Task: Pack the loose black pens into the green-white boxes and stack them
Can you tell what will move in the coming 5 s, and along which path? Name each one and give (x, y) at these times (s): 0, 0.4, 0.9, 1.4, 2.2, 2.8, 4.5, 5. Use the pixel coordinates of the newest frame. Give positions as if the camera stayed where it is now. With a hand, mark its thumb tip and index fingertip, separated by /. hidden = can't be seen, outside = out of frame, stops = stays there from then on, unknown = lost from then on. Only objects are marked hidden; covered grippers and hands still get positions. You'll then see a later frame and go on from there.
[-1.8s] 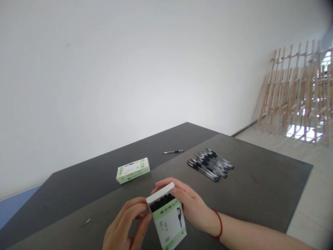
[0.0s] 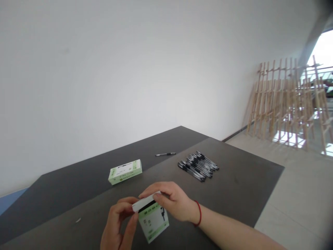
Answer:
green-white pen box: (152, 217) (150, 221) (148, 224) (150, 223) (144, 225) (145, 227) (126, 166) (127, 166)
left hand: (134, 214)/(134, 209) (135, 214)/(142, 206) (136, 213)/(146, 205) (139, 221)/(148, 209) (143, 214)/(151, 204) (143, 215)/(151, 210) unknown
right hand: (153, 196)/(141, 198) (154, 201)/(140, 203) (158, 198)/(143, 199) (161, 204)/(145, 205) (159, 200)/(149, 200) (155, 209)/(150, 208) (134, 159)/(137, 158) (170, 174)/(171, 169)

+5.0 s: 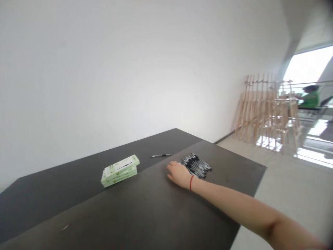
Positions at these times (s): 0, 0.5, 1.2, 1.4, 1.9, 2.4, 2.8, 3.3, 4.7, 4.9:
green-white pen box: hidden (153, 221) (145, 214) (138, 217) (136, 211) (143, 207) (144, 209) (142, 211) (131, 221) (131, 219)
bunch of black pens: hidden hidden hidden hidden hidden hidden (182, 174) (178, 168) (154, 183) (150, 192)
right hand: (166, 175)/(167, 170) (173, 176)/(172, 171) (147, 186)/(135, 183) (145, 190)/(135, 182) (148, 181)/(139, 171) (162, 174)/(162, 178) (176, 175)/(178, 170) (175, 161)/(176, 162) (155, 186)/(156, 186) (152, 188)/(151, 184)

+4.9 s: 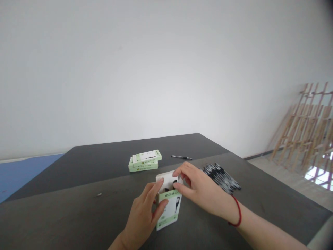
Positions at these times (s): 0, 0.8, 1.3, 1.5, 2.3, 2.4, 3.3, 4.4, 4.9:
green-white pen box: (168, 206) (176, 200) (176, 204) (177, 205) (176, 205) (175, 204) (169, 209) hidden (172, 204)
bunch of black pens: hidden (207, 177) (202, 178) (202, 176) (197, 182) (193, 184) (173, 182) hidden hidden
bunch of black pens: hidden hidden hidden hidden hidden hidden hidden (203, 180) (209, 173)
left hand: (162, 199)/(163, 180) (165, 208)/(169, 192) unknown
right hand: (177, 184)/(175, 180) (200, 177)/(202, 173) (195, 177)/(197, 173) (195, 176)/(198, 172) (188, 181)/(189, 186) (183, 185)/(186, 185) (168, 181)/(172, 180) (195, 179)/(196, 176) (203, 169)/(204, 169)

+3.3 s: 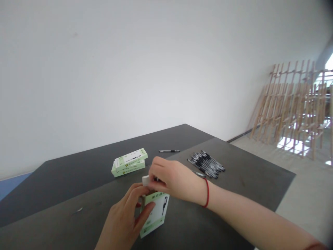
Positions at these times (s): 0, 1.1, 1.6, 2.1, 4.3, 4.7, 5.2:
green-white pen box: (154, 211) hidden (156, 205) hidden (163, 208) (158, 202) (157, 203)
bunch of black pens: hidden (191, 170) (196, 163) (193, 167) (198, 192) (197, 167) (165, 174)
right hand: (149, 183)/(154, 181) (183, 171)/(185, 167) (190, 160)/(190, 159) (185, 166)/(186, 161) (196, 197)/(197, 197) (189, 160)/(189, 163) (154, 176)/(160, 175)

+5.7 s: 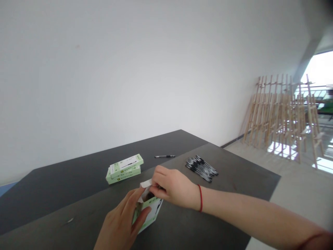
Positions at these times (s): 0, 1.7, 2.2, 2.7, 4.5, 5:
green-white pen box: (148, 211) hidden hidden (159, 213) hidden hidden
right hand: (151, 189)/(156, 190) (194, 169)/(196, 165) (186, 172)/(189, 167) (185, 174)/(187, 171) (165, 185)/(167, 185) (188, 170)/(190, 165)

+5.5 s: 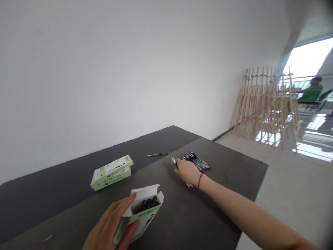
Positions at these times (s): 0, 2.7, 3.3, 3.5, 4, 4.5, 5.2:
green-white pen box: (142, 217) (140, 218) (142, 219) (138, 221) (137, 222) (133, 223) (135, 215)
bunch of black pens: hidden (188, 167) (162, 174) (157, 182) (150, 188) (132, 201) hidden
left hand: (134, 221)/(134, 198) (133, 223)/(134, 199) (134, 223)/(135, 199) (134, 221)/(136, 199) (136, 220)/(137, 200) (129, 212)/(130, 193) (122, 209)/(122, 194)
right hand: (173, 167)/(176, 165) (181, 168)/(183, 163) (153, 170)/(157, 171) (142, 186)/(147, 183) (134, 200)/(138, 196) (125, 195)/(129, 199) (140, 181)/(135, 174)

